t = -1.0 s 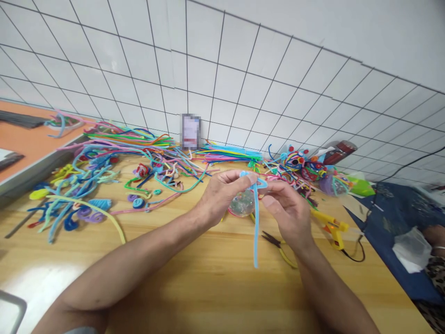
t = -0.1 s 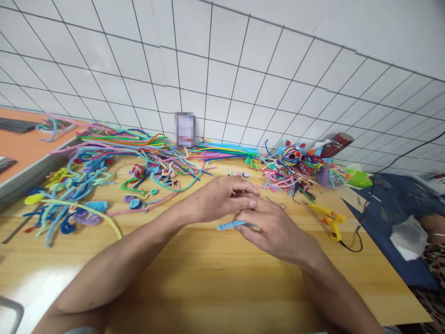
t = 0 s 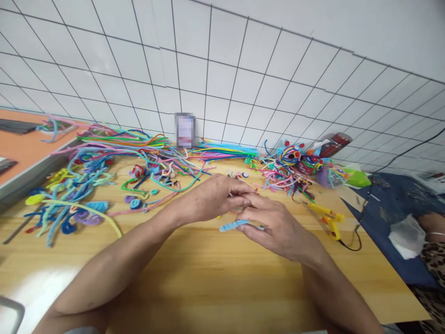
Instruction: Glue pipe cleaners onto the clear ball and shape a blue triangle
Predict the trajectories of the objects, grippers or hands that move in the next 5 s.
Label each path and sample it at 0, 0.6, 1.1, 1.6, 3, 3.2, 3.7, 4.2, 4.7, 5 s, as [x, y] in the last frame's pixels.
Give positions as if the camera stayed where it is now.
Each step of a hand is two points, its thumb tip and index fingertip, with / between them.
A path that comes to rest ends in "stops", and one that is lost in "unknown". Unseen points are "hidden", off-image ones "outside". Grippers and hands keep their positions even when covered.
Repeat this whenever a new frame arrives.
light blue pipe cleaner triangle with tail: [235, 225] [295, 224] [264, 226] [256, 232] [247, 233] stops
left hand: [251, 203]/[251, 211] [291, 251]/[294, 224] [274, 213]/[267, 232] [261, 237]/[253, 242] [253, 241]/[243, 246] [254, 239]/[242, 245] [252, 244]/[245, 250] stops
right hand: [239, 224]/[235, 227] [303, 230]/[290, 231] [271, 216]/[263, 216] [263, 221]/[260, 219] [253, 234]/[260, 245] [262, 223]/[268, 232] [250, 241]/[250, 238] [247, 241]/[249, 233] [247, 245]/[248, 234] [246, 244]/[245, 235]

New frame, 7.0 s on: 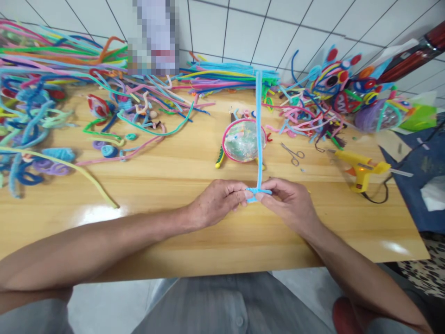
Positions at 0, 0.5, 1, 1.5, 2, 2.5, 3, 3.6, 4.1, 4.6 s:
light blue pipe cleaner triangle with tail: [259, 190] [258, 191] [256, 187] [257, 196] [256, 196] [258, 198] [256, 197] [255, 190] [255, 191] [254, 170]
left hand: [253, 193]/[244, 207] [252, 196]/[245, 210] [256, 197]/[246, 203] [260, 196]/[243, 205] [262, 208]/[245, 208] [264, 206]/[255, 207] [258, 200]/[251, 206] [260, 191]/[254, 193] [260, 189]/[252, 194] [253, 167]/[251, 172]

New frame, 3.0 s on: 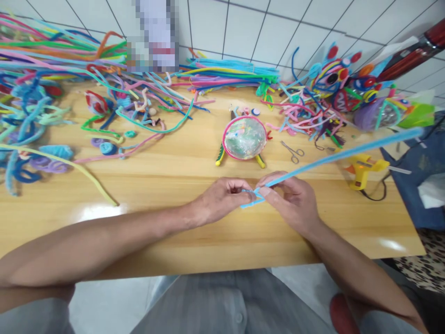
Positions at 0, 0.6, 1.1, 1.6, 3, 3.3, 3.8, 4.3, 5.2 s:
light blue pipe cleaner triangle with tail: [257, 194] [256, 187] [256, 188] [255, 167] [246, 140] [247, 132] [278, 122] [269, 124] [268, 132]
left hand: [259, 197]/[252, 203] [261, 188]/[254, 191] [261, 186]/[252, 191] [255, 163]/[252, 168] [256, 135]/[240, 151] [262, 118]/[240, 148] [326, 98]/[273, 124] [305, 71]/[259, 127] [255, 135]/[264, 133]

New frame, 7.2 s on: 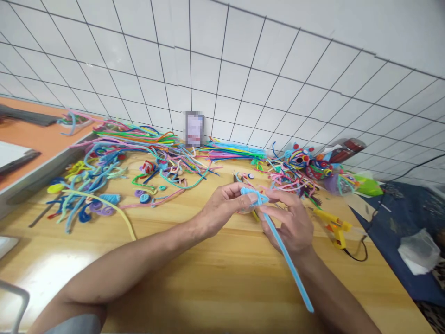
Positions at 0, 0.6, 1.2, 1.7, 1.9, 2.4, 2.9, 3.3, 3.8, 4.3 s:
left hand: [262, 196]/[257, 198] [267, 200]/[259, 204] [261, 196]/[257, 200] [258, 197]/[257, 198] [249, 204]/[262, 193] [254, 201]/[256, 202] [261, 201]/[257, 207] [263, 207]/[256, 209] [261, 207]/[257, 211] [259, 202]/[257, 205]
right hand: [261, 210]/[257, 209] [261, 212]/[254, 212] [262, 203]/[260, 209] [258, 205]/[262, 212] [261, 202]/[266, 209] [266, 196]/[263, 209] [260, 203]/[260, 197] [259, 203]/[257, 198] [267, 195]/[267, 197] [260, 216]/[256, 216]

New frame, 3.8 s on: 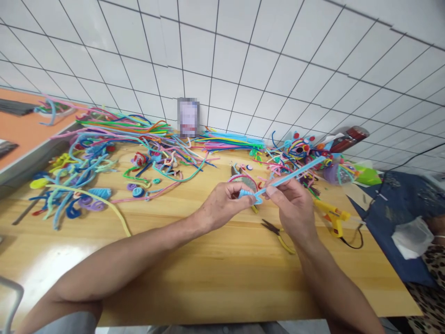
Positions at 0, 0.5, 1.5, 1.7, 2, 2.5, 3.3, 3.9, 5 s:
light blue pipe cleaner triangle with tail: [253, 196] [250, 192] [250, 190] [249, 188] [249, 188] [250, 189] [251, 190] [250, 191] [248, 195]
left hand: [260, 199]/[256, 203] [258, 194]/[256, 197] [263, 191]/[256, 194] [262, 187]/[255, 190] [262, 189]/[255, 190] [260, 193]/[256, 197] [264, 195]/[255, 195] [262, 194]/[255, 199] [259, 185]/[249, 196]
right hand: [266, 187]/[266, 189] [259, 209]/[254, 209] [258, 203]/[254, 205] [262, 197]/[259, 197] [256, 195]/[257, 202] [255, 197]/[259, 205] [252, 196]/[256, 201] [254, 198]/[257, 203] [249, 199]/[255, 202]

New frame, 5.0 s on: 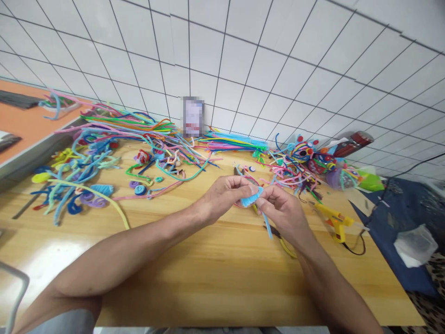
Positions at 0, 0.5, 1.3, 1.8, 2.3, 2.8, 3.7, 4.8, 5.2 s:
light blue pipe cleaner triangle with tail: [253, 197] [253, 198] [256, 197] [254, 198] [253, 187] [256, 187] [255, 191] [256, 203] [255, 201]
left hand: [266, 187]/[254, 197] [265, 187]/[252, 197] [262, 188]/[260, 196] [261, 201]/[256, 205] [263, 188]/[257, 188] [266, 189]/[263, 184] [269, 193]/[262, 188] [270, 192]/[257, 196] [266, 189]/[254, 199]
right hand: [254, 200]/[259, 204] [257, 199]/[260, 204] [263, 195]/[263, 197] [260, 196]/[261, 189] [265, 199]/[257, 197] [265, 199]/[256, 199] [268, 194]/[266, 194] [261, 202]/[263, 208] [267, 198]/[265, 208]

